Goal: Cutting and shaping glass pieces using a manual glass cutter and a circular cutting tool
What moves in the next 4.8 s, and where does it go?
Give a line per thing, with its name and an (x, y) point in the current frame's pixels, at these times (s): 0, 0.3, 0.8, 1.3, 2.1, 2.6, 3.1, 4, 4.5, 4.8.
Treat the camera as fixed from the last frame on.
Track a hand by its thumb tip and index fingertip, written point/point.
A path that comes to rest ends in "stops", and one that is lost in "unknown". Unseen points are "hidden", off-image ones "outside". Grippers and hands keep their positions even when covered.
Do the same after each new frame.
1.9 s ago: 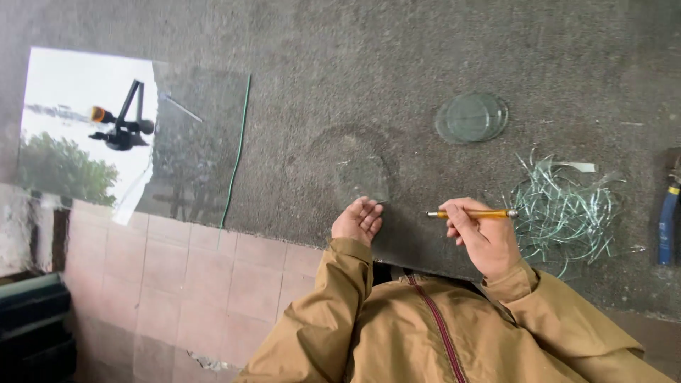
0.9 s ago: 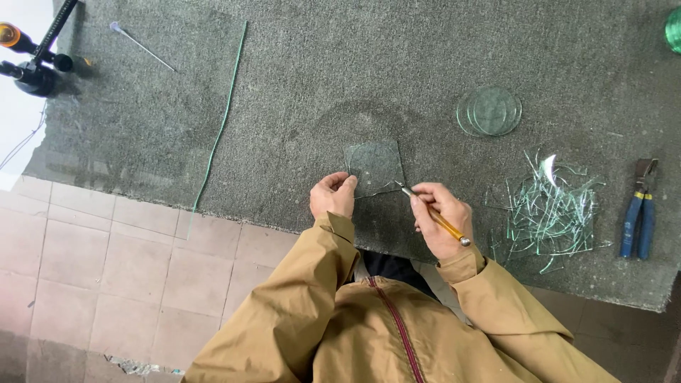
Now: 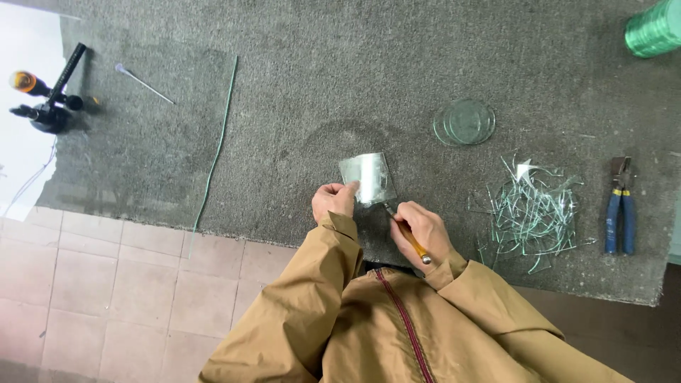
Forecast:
small clear glass piece: (367, 179) (381, 183) (499, 181) (543, 182) (538, 194) (535, 199) (548, 202) (571, 206) (534, 198) (484, 165)
yellow pen-style glass cutter: (408, 234) (461, 232) (521, 245) (547, 242) (545, 205) (556, 237) (571, 232) (571, 225) (570, 215) (575, 204)
left hand: (359, 188)/(347, 193) (371, 185)/(367, 183) (480, 186)/(473, 183) (528, 179)/(519, 176) (516, 188)/(510, 183) (517, 187)/(511, 185) (538, 197)/(530, 192) (552, 196)/(546, 194) (528, 191)/(516, 188) (467, 158)/(458, 156)
right hand: (392, 221)/(398, 223) (445, 234)/(441, 238) (549, 254)/(539, 264) (581, 248)/(571, 256) (568, 214)/(552, 219) (593, 251)/(580, 251) (584, 239)/(587, 231) (569, 224)/(568, 232) (565, 213)/(564, 221) (563, 206)/(559, 214)

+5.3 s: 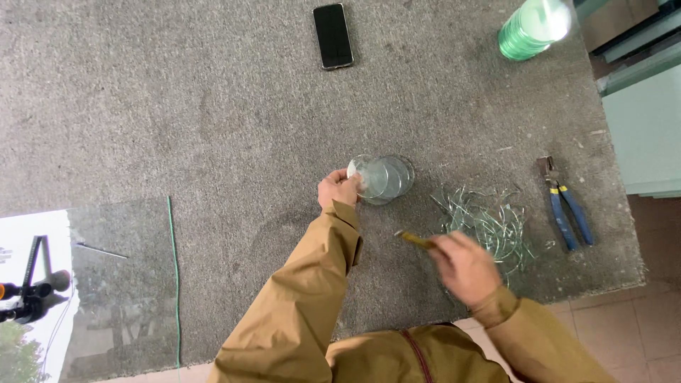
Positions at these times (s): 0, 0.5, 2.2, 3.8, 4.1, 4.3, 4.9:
yellow pen-style glass cutter: (426, 244) (384, 232) stops
small stack of glass discs: (387, 178) (387, 180) (426, 234) hidden hidden hidden hidden
purple-tipped oil swab: (101, 250) (101, 250) (101, 250) (101, 250) (101, 250) (101, 250) (79, 252)
left hand: (357, 177)/(356, 176) (360, 191)/(350, 184) (419, 217)/(427, 216) (372, 302)/(369, 277) (317, 367)/(309, 346) outside (143, 353)/(146, 369)
right hand: (432, 252)/(428, 244) (411, 180)/(425, 166) (408, 272)/(410, 190) (347, 144)/(335, 100) (376, 288)/(379, 282) (352, 317)/(355, 316) (123, 266)/(123, 265)

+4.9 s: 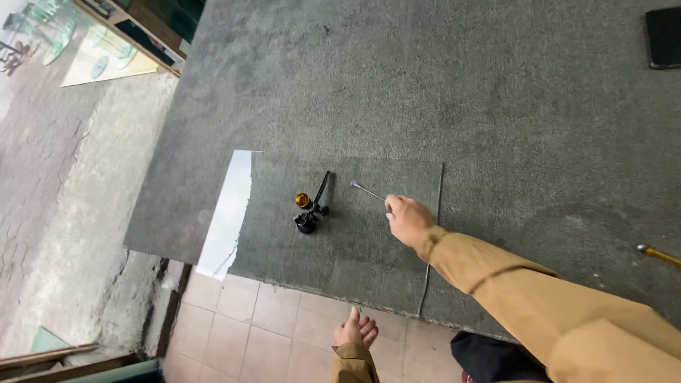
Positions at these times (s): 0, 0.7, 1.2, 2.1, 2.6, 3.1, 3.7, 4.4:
black circle cutter with amber knob: (311, 213) (311, 213) (327, 203) (409, 233) (435, 209) (438, 171) (438, 163) (436, 158)
purple-tipped oil swab: (368, 191) (390, 208) (378, 215) (333, 207) stops
left hand: (354, 304)/(355, 320) (328, 284)/(319, 277) (331, 216)/(321, 208) (408, 251)/(411, 232) (425, 231)/(422, 193) (425, 190)/(427, 160) (427, 174)/(422, 152) (427, 168)/(425, 150)
right hand: (390, 215)/(390, 214) (397, 217)/(398, 222) (372, 232)/(377, 235) (462, 210)/(451, 219) (494, 197)/(482, 203) (490, 168)/(484, 171) (488, 157)/(490, 158) (487, 153)/(487, 151)

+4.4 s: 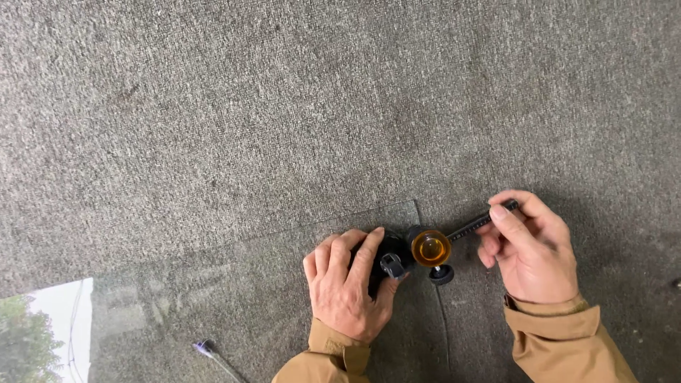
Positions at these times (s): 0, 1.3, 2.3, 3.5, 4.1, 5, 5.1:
black circle cutter with amber knob: (415, 253) (396, 230) (416, 259) (408, 257) (403, 253) (435, 285) (435, 285)
purple-tipped oil swab: (219, 361) (219, 361) (219, 361) (219, 361) (219, 361) (235, 334) (243, 332)
left hand: (400, 273)/(380, 229) (392, 265)/(372, 232) (405, 262)/(384, 229) (391, 266)/(382, 227) (394, 269)/(380, 228) (234, 370)/(233, 362) (236, 369)/(235, 364)
right hand: (495, 212)/(491, 205) (375, 131)/(373, 132) (500, 247)/(502, 236) (391, 287)/(401, 250) (382, 240)/(409, 251) outside outside

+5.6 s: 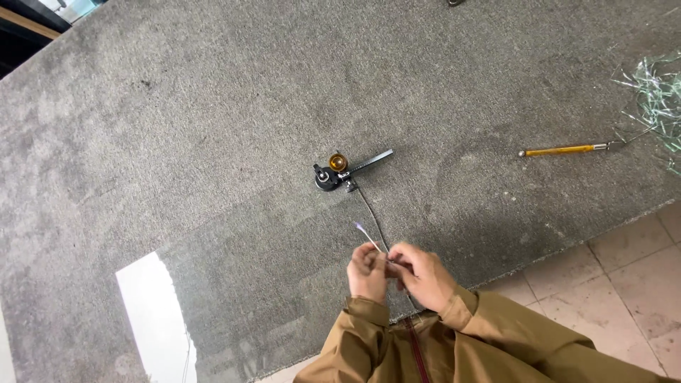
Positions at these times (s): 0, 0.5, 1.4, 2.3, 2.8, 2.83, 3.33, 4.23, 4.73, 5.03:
black circle cutter with amber knob: (337, 173) (337, 173) (344, 168) (319, 188) (318, 187) (318, 186) (314, 178) (324, 190) (327, 185) (327, 185)
purple-tipped oil swab: (371, 240) (409, 228) (424, 142) (360, 176) (346, 186) (336, 196) (333, 195) (333, 161) (304, 201) (287, 225)
left hand: (384, 255)/(381, 245) (390, 227)/(383, 222) (374, 189)/(383, 191) (304, 230)/(303, 234) (285, 228)/(287, 229) (286, 228)/(287, 230) (283, 217)/(284, 221) (298, 234)/(295, 234) (317, 233)/(307, 237) unknown
right hand: (394, 268)/(390, 264) (427, 255)/(422, 251) (448, 152)/(444, 152) (388, 178)/(391, 179) (358, 197)/(354, 197) (359, 197)/(355, 199) (348, 201)/(353, 203) (357, 149)/(357, 154) unknown

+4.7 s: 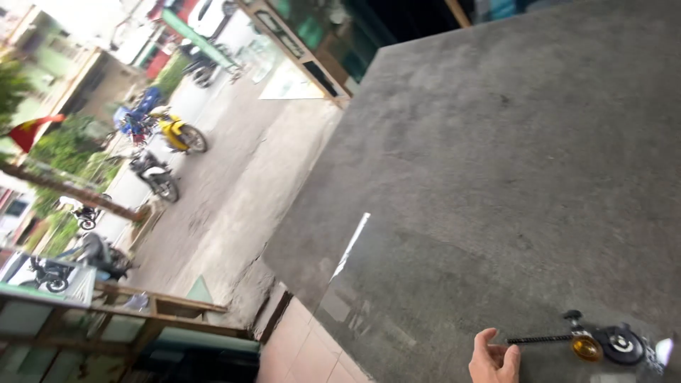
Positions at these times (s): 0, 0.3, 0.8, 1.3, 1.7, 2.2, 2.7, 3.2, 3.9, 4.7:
black circle cutter with amber knob: (594, 340) (594, 340) (594, 340) (577, 323) (588, 334) (606, 319) (657, 310) outside (601, 329) (603, 308)
purple-tipped oil swab: (531, 308) (490, 307) (434, 305) (442, 298) stops

